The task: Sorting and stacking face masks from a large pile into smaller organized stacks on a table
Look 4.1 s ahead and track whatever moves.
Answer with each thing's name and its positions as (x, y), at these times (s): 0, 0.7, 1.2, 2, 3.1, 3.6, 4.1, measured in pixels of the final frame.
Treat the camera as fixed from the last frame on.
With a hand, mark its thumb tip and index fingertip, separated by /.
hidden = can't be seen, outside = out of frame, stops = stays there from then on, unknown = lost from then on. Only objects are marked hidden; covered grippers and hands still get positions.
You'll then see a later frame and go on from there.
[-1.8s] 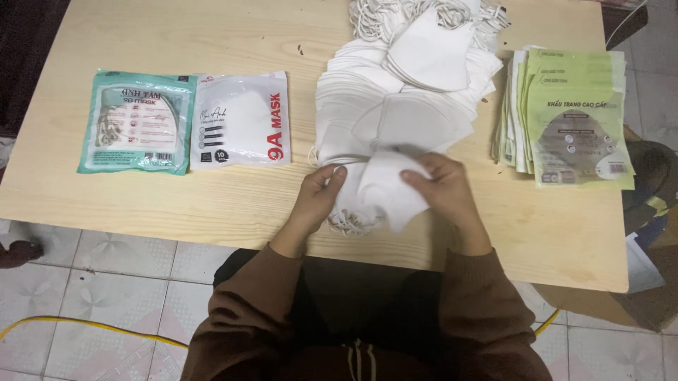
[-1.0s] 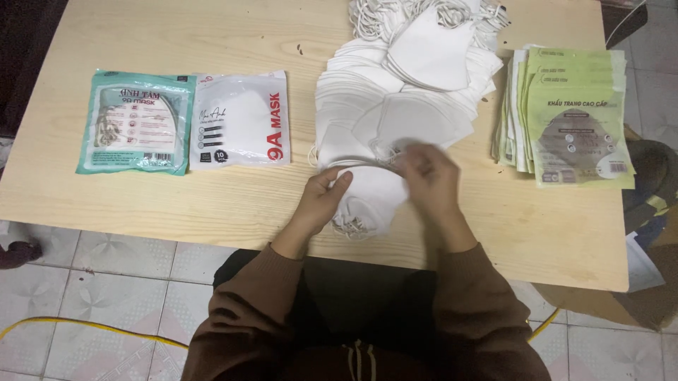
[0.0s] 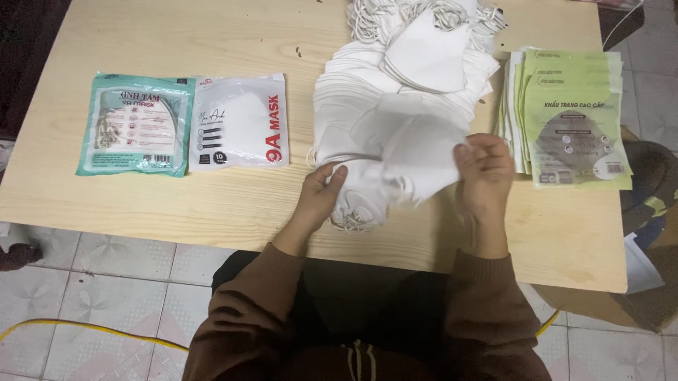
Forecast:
small stack of white face masks: (360, 193) (366, 191) (354, 192) (367, 187) (350, 170) (350, 175) (361, 185)
white face mask: (422, 158) (370, 185) hidden hidden hidden hidden hidden
white face mask: hidden (406, 126) (399, 163) hidden hidden hidden hidden
white face mask: hidden hidden hidden (402, 127) (413, 145) (400, 181) (364, 185)
left hand: (342, 167)/(348, 162) (332, 157)/(350, 160) (332, 162)/(341, 160) (351, 167)/(355, 157) (321, 154)/(327, 144) (325, 153)/(331, 143) (340, 162)/(346, 148)
right hand: (461, 142)/(471, 139) (396, 168)/(401, 162) (431, 151)/(437, 148) (401, 152)/(423, 126) (441, 143)/(443, 138) (417, 158)/(421, 150) (382, 165)/(378, 160)

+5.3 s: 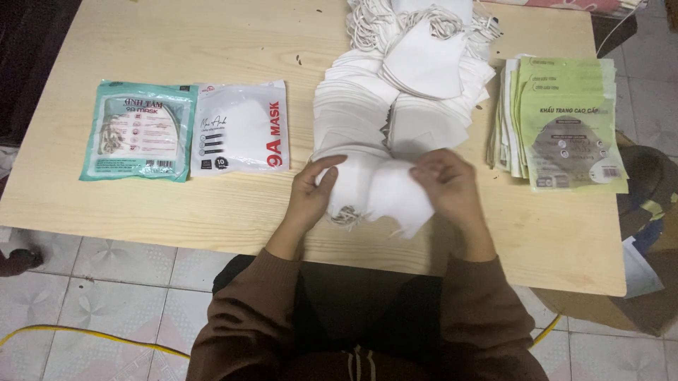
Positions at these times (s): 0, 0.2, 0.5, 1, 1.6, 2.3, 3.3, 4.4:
small stack of white face masks: (350, 186) (366, 197) (364, 194) (359, 190) (346, 191) (286, 161) (288, 164) (356, 174)
bunch of white face masks: hidden hidden hidden hidden hidden (352, 182) (364, 151) hidden
white face mask: (399, 195) (374, 199) hidden hidden hidden hidden hidden hidden
white face mask: hidden hidden (424, 124) (424, 124) (390, 189) hidden hidden hidden
left hand: (333, 167)/(342, 156) (344, 171)/(353, 163) (342, 172)/(347, 163) (331, 168)/(339, 155) (329, 168)/(340, 163) (265, 142)/(271, 136) (261, 147)/(265, 139) (331, 153)/(334, 148)
right hand: (413, 170)/(418, 162) (384, 176)/(388, 167) (408, 153)/(401, 147) (403, 161)/(401, 159) (407, 169)/(409, 157) (377, 166)/(389, 151) (376, 168)/(392, 150) (458, 144)/(462, 144)

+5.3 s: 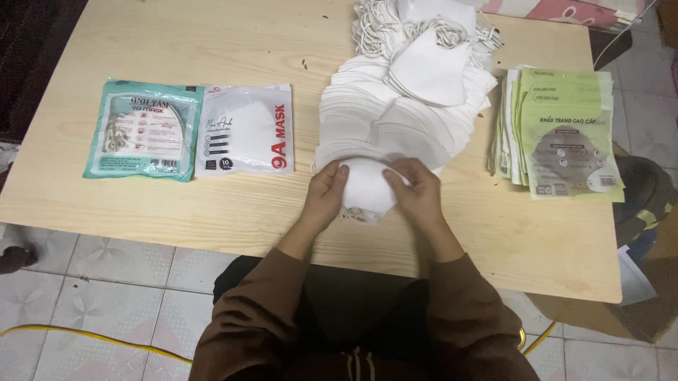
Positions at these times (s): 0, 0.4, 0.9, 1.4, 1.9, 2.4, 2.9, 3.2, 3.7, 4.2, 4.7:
white face mask: hidden (408, 136) (407, 139) (407, 140) (428, 143) (369, 185) hidden hidden hidden hidden hidden
white face mask: hidden hidden hidden hidden hidden hidden hidden (404, 137) (416, 151) (369, 188) hidden
left hand: (342, 163)/(355, 159) (332, 161)/(344, 157) (332, 159)/(345, 155) (331, 160)/(343, 156) (330, 161)/(341, 155) (333, 162)/(348, 160) (337, 163)/(346, 155) (335, 162)/(343, 153) (332, 161)/(341, 154) (336, 163)/(349, 157) (339, 163)/(350, 157)
right hand: (385, 170)/(389, 162) (423, 161)/(443, 139) (431, 150)/(435, 148) (433, 149)/(443, 159) (457, 148)/(462, 147) (387, 171)/(391, 167) (396, 153)/(408, 148) (425, 154)/(433, 147) (450, 152)/(457, 150) (390, 170)/(393, 164) (419, 161)/(435, 144)

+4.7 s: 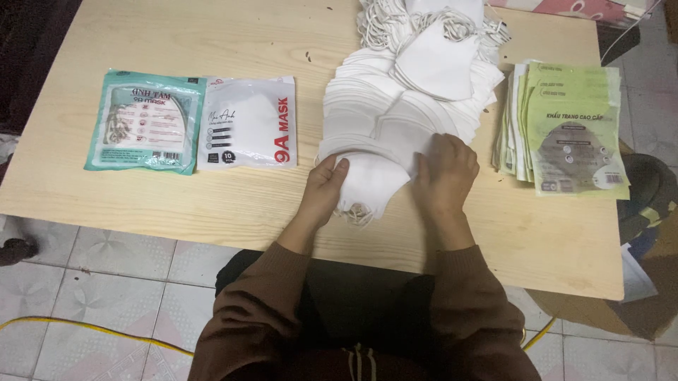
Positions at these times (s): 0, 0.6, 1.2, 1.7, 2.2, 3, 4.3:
white face mask: (408, 130) (407, 132) (399, 172) (373, 186) hidden hidden hidden
white face mask: hidden hidden hidden hidden (406, 132) (397, 176) hidden
right hand: (424, 157)/(439, 139) (421, 153)/(425, 148) (417, 160)/(422, 154) (383, 172)/(386, 170) (419, 158)/(435, 139) (421, 161)/(430, 158) (442, 149)/(445, 145)

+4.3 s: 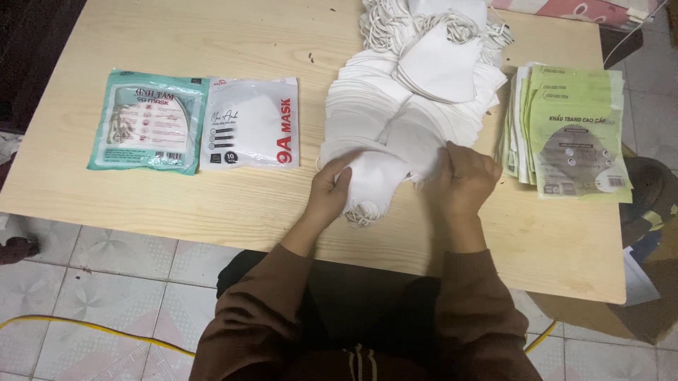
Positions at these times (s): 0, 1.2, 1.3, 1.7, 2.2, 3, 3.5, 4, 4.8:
white face mask: hidden (414, 126) (414, 126) (412, 136) (390, 174) hidden hidden hidden hidden
left hand: (349, 165)/(359, 149) (348, 159)/(356, 156) (348, 160)/(356, 157) (348, 157)/(355, 154) (340, 158)/(352, 149) stops
right hand: (445, 152)/(448, 148) (412, 157)/(418, 152) (429, 150)/(450, 133) (440, 151)/(447, 144) (422, 160)/(424, 154) (423, 150)/(451, 130) (422, 160)/(445, 134) (421, 165)/(445, 139) (429, 149)/(431, 145)

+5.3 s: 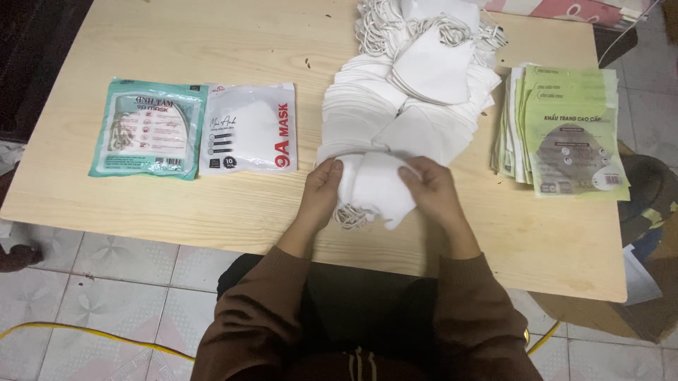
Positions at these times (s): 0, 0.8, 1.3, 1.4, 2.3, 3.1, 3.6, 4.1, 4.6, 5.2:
white face mask: hidden (410, 137) (426, 142) (412, 157) hidden hidden hidden hidden hidden hidden
white face mask: hidden hidden hidden hidden (424, 134) (439, 144) (373, 185) (371, 186) (378, 185) (370, 190)
left hand: (336, 160)/(351, 158) (343, 164)/(352, 157) (342, 163)/(350, 157) (341, 163)/(351, 158) (342, 163)/(350, 156) (342, 163)/(350, 157) (335, 160)/(349, 160) (337, 160)/(349, 160) (334, 160)/(345, 159) (350, 166)/(351, 155)
right hand: (400, 167)/(397, 159) (423, 154)/(442, 136) (456, 147)/(457, 145) (441, 153)/(439, 151) (431, 162)/(452, 132) (473, 147)/(486, 142) (399, 170)/(404, 164) (394, 173)/(400, 168) (399, 162)/(409, 157) (390, 170)/(395, 169)

